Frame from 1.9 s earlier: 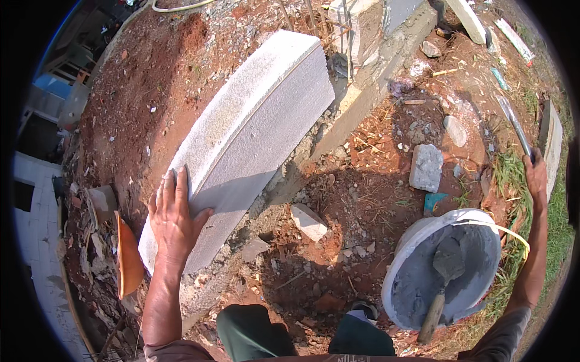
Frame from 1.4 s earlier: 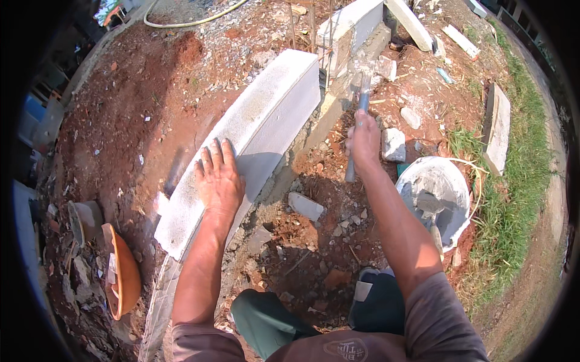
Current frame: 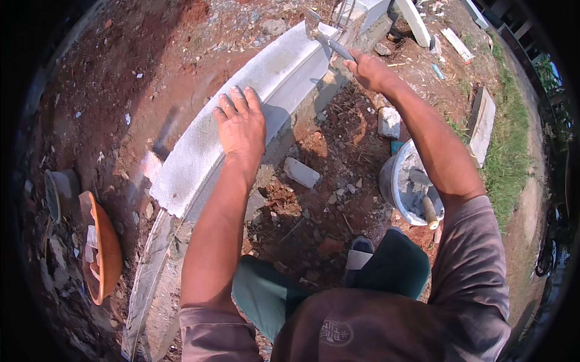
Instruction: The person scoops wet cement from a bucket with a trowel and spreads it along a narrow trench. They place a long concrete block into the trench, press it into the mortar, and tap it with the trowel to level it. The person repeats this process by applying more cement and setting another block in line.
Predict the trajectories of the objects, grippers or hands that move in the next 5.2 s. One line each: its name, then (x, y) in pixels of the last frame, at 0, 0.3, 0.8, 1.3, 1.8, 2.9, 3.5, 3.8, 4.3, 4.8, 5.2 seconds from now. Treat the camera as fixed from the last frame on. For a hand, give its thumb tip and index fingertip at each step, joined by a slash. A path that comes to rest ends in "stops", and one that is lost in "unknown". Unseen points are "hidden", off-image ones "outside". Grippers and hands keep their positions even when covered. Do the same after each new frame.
hammer with grey metal handle: (335, 46) (354, 12) (332, 53) (321, 56) (307, 17) (343, 123) (373, 10) (339, 21) (352, 19) (364, 18) (381, 48)
left hand: (244, 119)/(241, 90) (241, 119)/(238, 90) (245, 117)/(241, 88) (243, 116)/(228, 96) (178, 180)/(161, 176) (190, 182)/(169, 163) (272, 99)/(268, 63) (270, 98)/(267, 62) (267, 94)/(268, 62) (282, 82)/(275, 58) (297, 73)/(276, 61)
right hand: (346, 42)/(349, 37) (348, 21)/(346, 11) (342, 53)/(344, 44) (333, 68)/(336, 59) (324, 58)/(324, 36) (351, 148)/(349, 130) (362, 25)/(364, 17) (342, 34)/(343, 23) (347, 24)/(354, 11) (367, 29)/(365, 22) (385, 61)/(381, 57)

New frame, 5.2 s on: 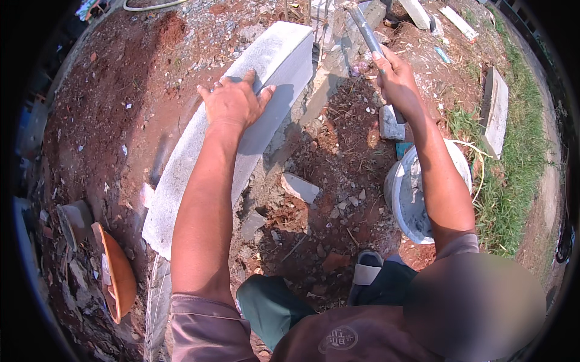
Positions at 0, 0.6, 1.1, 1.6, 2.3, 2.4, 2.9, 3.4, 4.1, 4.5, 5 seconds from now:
hammer with grey metal handle: (370, 40) (355, 73) (317, 80) (347, 280) (265, 269) (268, 260) (282, 202) (255, 194) (281, 165) (282, 168) (271, 178)
left hand: (272, 89)/(250, 77) (257, 112)/(255, 82) (268, 104)/(260, 77) (156, 197)/(140, 197) (170, 233)/(169, 238) (168, 235)/(168, 239) (160, 235)/(164, 240) (163, 236)/(167, 241) (168, 235)/(171, 239) (165, 235)/(168, 239) (166, 230)/(167, 237)
right hand: (376, 56)/(373, 51) (358, 90)/(363, 103) (323, 94)/(331, 109) (343, 302)/(340, 316) (260, 279)/(260, 293) (262, 270)/(261, 282) (260, 207)/(256, 213) (245, 205)/(244, 212) (270, 176)/(269, 185) (271, 179)/(270, 189) (261, 191)/(261, 199)

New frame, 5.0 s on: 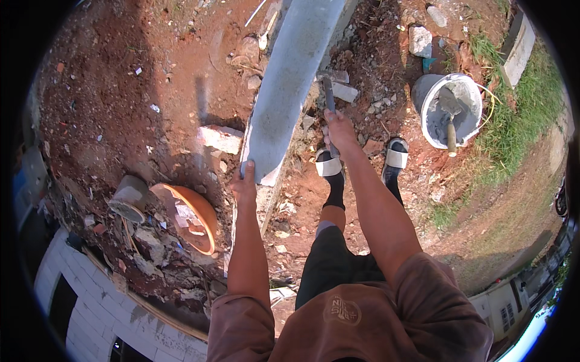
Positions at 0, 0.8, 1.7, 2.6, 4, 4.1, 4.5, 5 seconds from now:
hammer with grey metal handle: (330, 100) (403, 188) (475, 198) (467, 225) (468, 248) (469, 244) (487, 202) (432, 202)
left hand: (251, 162)/(246, 164) (246, 160)/(227, 166) (326, 298)/(317, 294) (321, 309)/(317, 304) (314, 294)/(310, 289) (303, 303)/(298, 297) (317, 306)/(314, 301) (376, 318)/(376, 314)
right hand: (326, 112)/(324, 116) (400, 210)/(398, 205) (471, 214)/(468, 211) (465, 232)/(465, 237) (456, 261)/(458, 260) (456, 260)/(459, 258) (473, 215)/(476, 217) (442, 214)/(450, 212)

